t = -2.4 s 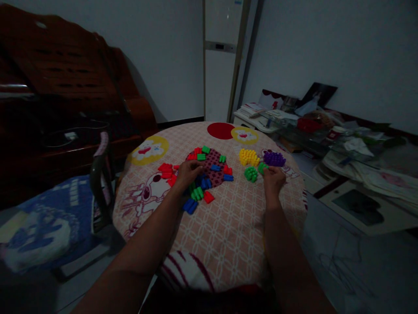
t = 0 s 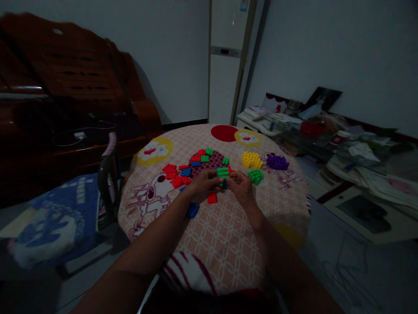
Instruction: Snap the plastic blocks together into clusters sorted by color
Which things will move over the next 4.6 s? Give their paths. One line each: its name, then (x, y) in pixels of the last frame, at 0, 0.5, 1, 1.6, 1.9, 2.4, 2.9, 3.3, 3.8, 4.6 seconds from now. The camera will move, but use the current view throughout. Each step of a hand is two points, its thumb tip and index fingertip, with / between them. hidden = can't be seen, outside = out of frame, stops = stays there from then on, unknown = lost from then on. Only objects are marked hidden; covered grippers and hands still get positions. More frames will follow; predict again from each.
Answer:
green plastic block: (223, 172) (272, 169) (263, 175) hidden hidden hidden hidden hidden hidden hidden
green plastic block: hidden (216, 177) (216, 176) (221, 177) (220, 175) (225, 178) (270, 173) (264, 176) hidden hidden
left hand: (226, 181)/(225, 178) (222, 180)/(221, 176) (223, 180)/(221, 176) (224, 182)/(224, 174) (224, 178)/(221, 175) (224, 180)/(222, 177) (224, 178)/(223, 176) (224, 178)/(223, 176) (223, 177)/(222, 175) (204, 167)/(205, 166)
right hand: (227, 178)/(229, 179) (274, 172)/(274, 173) (268, 175)/(264, 176) (237, 175)/(234, 175) (225, 180)/(222, 181) (223, 183)/(223, 175) (269, 171)/(273, 173) (263, 179)/(265, 181) (265, 180)/(264, 181) unknown

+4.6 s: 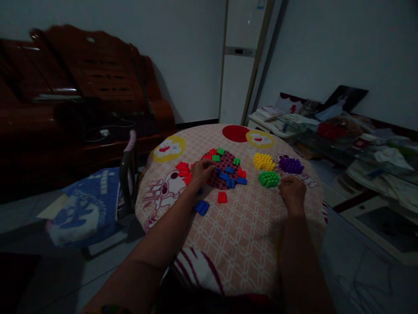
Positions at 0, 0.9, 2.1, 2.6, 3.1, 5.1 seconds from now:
left hand: (216, 167)/(216, 165) (218, 156)/(221, 153) (255, 188)/(260, 181) (253, 188)/(258, 181) (225, 156)/(226, 150) (256, 194)/(258, 196)

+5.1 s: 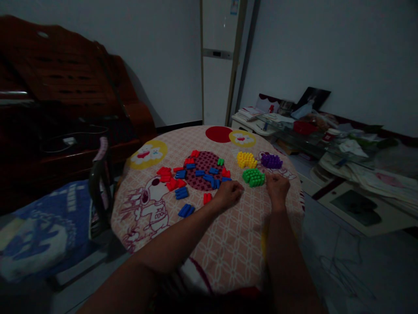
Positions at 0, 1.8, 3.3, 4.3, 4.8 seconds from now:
green plastic block: (221, 162) (224, 160) (269, 176) (266, 178) (266, 180)
left hand: (240, 193)/(243, 194) (220, 160)/(222, 160) (240, 175)/(245, 170) (238, 175)/(242, 173) (236, 176)/(241, 174)
right hand: (268, 175)/(266, 180) (273, 173)/(269, 175) (265, 179)/(271, 176) (261, 184)/(266, 174) (264, 186)/(264, 182)

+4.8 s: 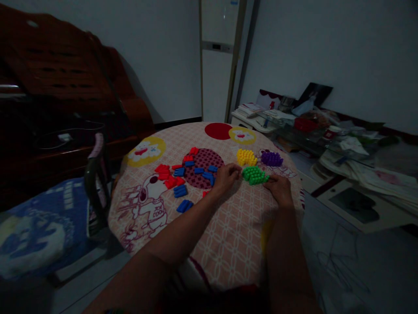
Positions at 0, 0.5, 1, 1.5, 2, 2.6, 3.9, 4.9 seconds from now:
blue plastic block: hidden hidden hidden hidden (216, 171) (240, 171) (274, 172) (275, 172)
red plastic block: (226, 172) (226, 172) (226, 172) (226, 172) (226, 172) (226, 172) (226, 172) (238, 166)
right hand: (264, 184)/(264, 180) (264, 183)/(262, 179) (266, 183)/(264, 175) (274, 179)/(272, 174) (268, 173)/(264, 170) (244, 170)/(241, 172) (280, 170)/(276, 170) (239, 174)/(239, 164)

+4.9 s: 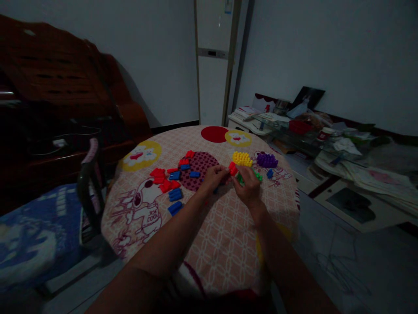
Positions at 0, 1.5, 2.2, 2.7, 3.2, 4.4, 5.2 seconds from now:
blue plastic block: hidden (225, 170) (284, 170) (274, 175) (274, 174) hidden hidden
blue plastic block: hidden hidden hidden hidden (213, 187) (258, 174) (260, 232)
red plastic block: (233, 168) hidden hidden hidden hidden (201, 171) (201, 171)
left hand: (231, 169)/(229, 174) (226, 173)/(227, 170) (228, 171)/(228, 169) (226, 172)/(226, 170) (211, 167)/(212, 166) (232, 174)/(231, 171) (232, 180)/(231, 178)
right hand: (234, 177)/(234, 166) (227, 180)/(223, 173) (284, 170)/(282, 170) (277, 173)/(275, 174) (278, 172)/(277, 172) (271, 170)/(267, 169) (264, 182)/(261, 179)

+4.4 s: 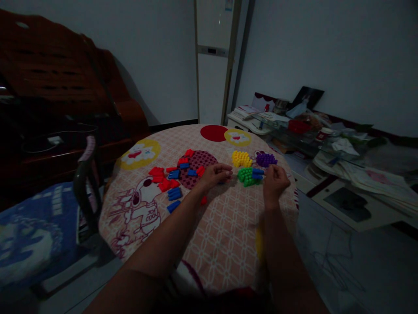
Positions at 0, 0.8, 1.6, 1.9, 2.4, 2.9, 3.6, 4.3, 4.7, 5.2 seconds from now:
blue plastic block: (258, 174) (260, 231) (258, 230) (261, 223) (286, 185) (281, 179) (278, 175) hidden hidden hidden
blue plastic block: hidden hidden hidden hidden hidden hidden hidden (220, 181) (221, 180) (241, 182)
left hand: (232, 174)/(231, 170) (232, 179)/(231, 178) (227, 177)/(226, 175) (227, 177)/(225, 175) (225, 176)/(224, 174) (225, 176)/(224, 174) (225, 175)/(223, 174) (205, 165)/(208, 163) (222, 184)/(223, 182) (241, 184)/(239, 179)
right hand: (271, 169)/(267, 169) (263, 181)/(261, 178) (260, 224)/(260, 216) (262, 227)/(257, 213) (285, 189)/(283, 181) (282, 183)/(278, 172) (273, 178)/(275, 168) (280, 178)/(284, 168) (259, 181)/(256, 179) (243, 186)/(241, 181)

